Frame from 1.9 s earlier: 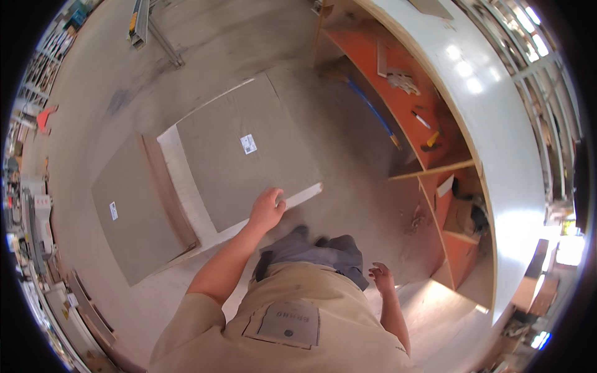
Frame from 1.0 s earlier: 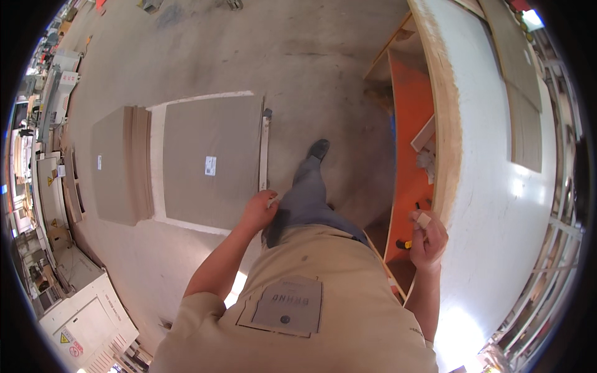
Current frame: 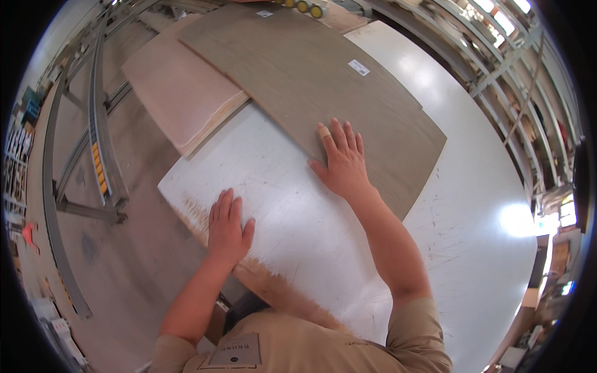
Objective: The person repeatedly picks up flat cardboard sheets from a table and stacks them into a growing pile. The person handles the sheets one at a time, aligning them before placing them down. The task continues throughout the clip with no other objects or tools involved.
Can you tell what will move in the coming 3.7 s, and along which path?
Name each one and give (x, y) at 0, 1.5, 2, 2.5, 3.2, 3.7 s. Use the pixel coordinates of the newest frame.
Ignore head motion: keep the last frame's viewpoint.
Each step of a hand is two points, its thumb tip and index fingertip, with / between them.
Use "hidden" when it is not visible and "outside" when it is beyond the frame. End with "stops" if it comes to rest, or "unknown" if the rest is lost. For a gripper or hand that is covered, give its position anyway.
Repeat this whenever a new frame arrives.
grey-brown wood-grain sheet: (244, 39) (374, 111) (363, 134) (363, 134) hidden hidden
grey-brown wood-grain sheet: hidden (246, 16) (246, 16) (259, 30) (324, 135) (369, 169)
left hand: (250, 224)/(242, 203) (299, 99)/(288, 83) (236, 58)/(228, 44) (230, 60)/(241, 56) (236, 113)/(236, 108) (282, 166)/(281, 140)
right hand: (315, 160)/(323, 126) (410, 207)/(429, 200) (391, 234)/(418, 205) (273, 57)/(282, 63) (404, 271)/(407, 252) (429, 255)/(445, 248)

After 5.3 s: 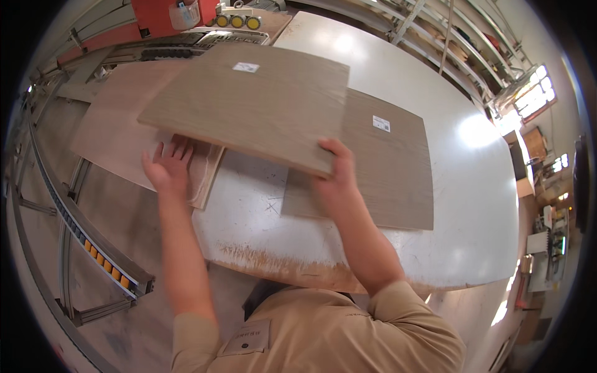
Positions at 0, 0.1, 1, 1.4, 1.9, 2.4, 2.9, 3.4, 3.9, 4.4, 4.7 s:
grey-brown wood-grain sheet: (254, 103) (260, 111) (383, 175) (379, 150) (353, 199) (360, 306) (357, 298) (365, 270) (368, 282) (297, 333) outside
left hand: (150, 147)/(166, 141) (144, 149)/(166, 139) (286, 192)/(268, 172) (293, 192)/(277, 179) (312, 286)/(278, 284) (323, 320)/(319, 302) (275, 371)/(268, 347) (324, 355)/(317, 338) (345, 339)/(341, 320) (305, 354)/(291, 341) outside
right hand: (313, 134)/(313, 125) (341, 155)/(337, 147) (412, 147)/(416, 133) (376, 91)/(377, 97) (389, 112)/(390, 118) (404, 186)/(404, 184) (378, 203)/(379, 178) (365, 147)/(348, 149) (339, 150)/(331, 151) (284, 181)/(279, 174) (248, 269)/(248, 252)

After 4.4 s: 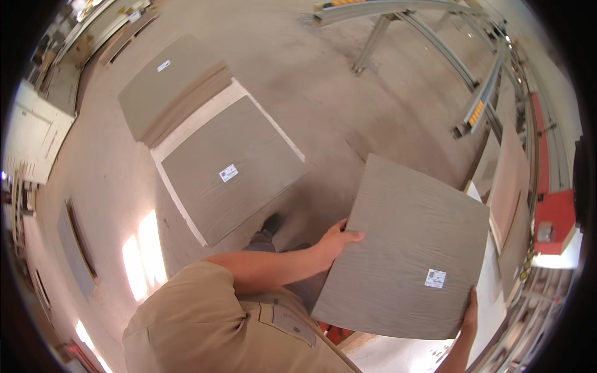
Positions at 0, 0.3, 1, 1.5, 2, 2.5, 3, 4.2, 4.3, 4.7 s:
grey-brown wood-grain sheet: (410, 250) (363, 210) (226, 164) (225, 157) (228, 160) (226, 158) (223, 168) (265, 149) stops
grey-brown wood-grain sheet: hidden hidden hidden hidden hidden hidden hidden (506, 273) (497, 281) (477, 305)
left hand: (363, 235)/(357, 224) (306, 194)/(307, 186) (177, 190)/(185, 189) (182, 208)/(187, 211) (188, 212)/(195, 212) (190, 212)/(196, 210) (194, 236)/(192, 233) (341, 235)/(345, 230) (337, 231)/(339, 225) (333, 217)/(338, 213)
right hand: (473, 286)/(464, 283) (458, 242)/(446, 242) (297, 124)/(306, 133) (297, 130)/(305, 134) (298, 127)/(299, 139) (306, 131)/(309, 141) (288, 149)/(291, 149) (486, 293)/(483, 291) (477, 304)/(474, 302) (443, 334)/(444, 332)

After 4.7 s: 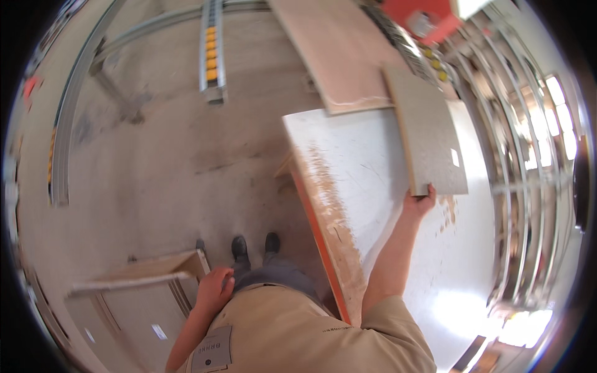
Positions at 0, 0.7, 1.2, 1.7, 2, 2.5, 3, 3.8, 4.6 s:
grey-brown wood-grain sheet: (145, 331) (145, 331) (145, 331) (145, 331) (164, 352) (170, 349) (139, 338) hidden hidden
grey-brown wood-grain sheet: (427, 135) (417, 238) (410, 179) (396, 156) (400, 160) (406, 166) (413, 173) (425, 194) (425, 194)
grey-brown wood-grain sheet: hidden hidden hidden hidden hidden hidden hidden (405, 59) (413, 80)
left hand: (232, 281)/(230, 274) (294, 270)/(298, 261) (297, 241)/(293, 233) (177, 285)/(172, 288) (152, 333)/(152, 342) (152, 344)/(154, 351) (181, 256)/(162, 254) (329, 113)/(334, 99) (342, 126)/(341, 114)
right hand: (430, 189)/(428, 181) (417, 313)/(420, 308) (433, 178)/(443, 170) (374, 135)/(379, 121) (355, 122)/(361, 108) (335, 104)/(342, 90) (429, 160)/(436, 155) (419, 123)/(418, 124) (416, 127)/(414, 123)

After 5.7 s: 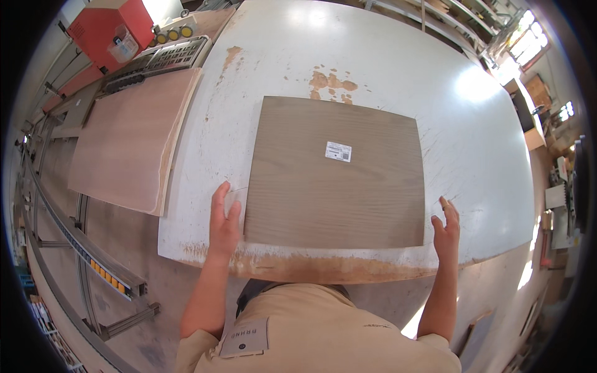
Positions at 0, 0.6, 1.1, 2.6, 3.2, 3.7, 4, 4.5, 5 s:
grey-brown wood-grain sheet: (336, 173) (333, 166) (319, 165) hidden (292, 236) hidden hidden hidden hidden
grey-brown wood-grain sheet: (75, 110) (75, 110) (75, 110) (146, 135) (192, 257) (363, 225) (345, 178) (278, 200) (284, 188)
left hand: (237, 203)/(226, 185) (271, 210)/(253, 179) (228, 237)/(219, 220) (209, 226)/(209, 219) (182, 258)/(180, 242) (246, 200)/(240, 194) (263, 195)/(249, 183) (292, 203)/(273, 173) (306, 153)/(286, 124)
right hand: (438, 219)/(444, 199) (412, 215)/(426, 194) (326, 117)/(326, 94) (202, 95)/(207, 93) (357, 215)/(345, 187) (439, 210)/(427, 193) (438, 195)/(443, 177) (427, 186)/(424, 181) (427, 137)/(433, 144)

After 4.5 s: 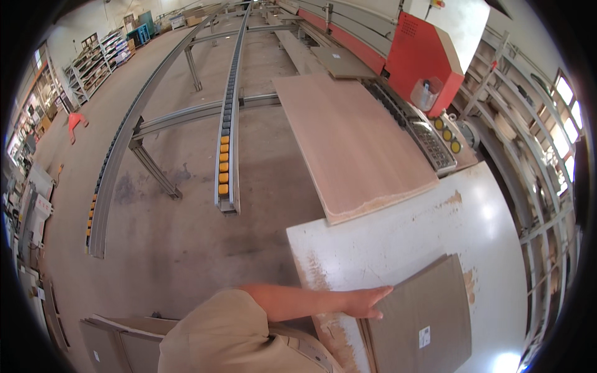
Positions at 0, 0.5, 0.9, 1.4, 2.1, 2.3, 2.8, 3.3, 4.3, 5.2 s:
grey-brown wood-grain sheet: (420, 322) (417, 316) (420, 327) (436, 305) (436, 305) (436, 305) hidden hidden hidden hidden
grey-brown wood-grain sheet: (341, 62) (341, 62) (341, 62) (406, 127) (420, 163) (433, 178) (436, 311) (426, 335) (435, 316) (347, 358)
left hand: (378, 315)/(390, 288) (418, 303)/(427, 274) (417, 293)/(423, 272) (391, 164)/(387, 146) (386, 157)/(384, 146) (353, 136)/(355, 134) (388, 192)/(401, 206) (399, 291)/(405, 269) (323, 363)/(322, 355) outside
right hand: outside (454, 365)/(449, 372) (452, 369)/(448, 372) (457, 327)/(473, 317) (440, 216)/(436, 215) (440, 228)/(440, 225) outside/(421, 369) outside (478, 305)/(474, 306) (426, 372)/(424, 365)

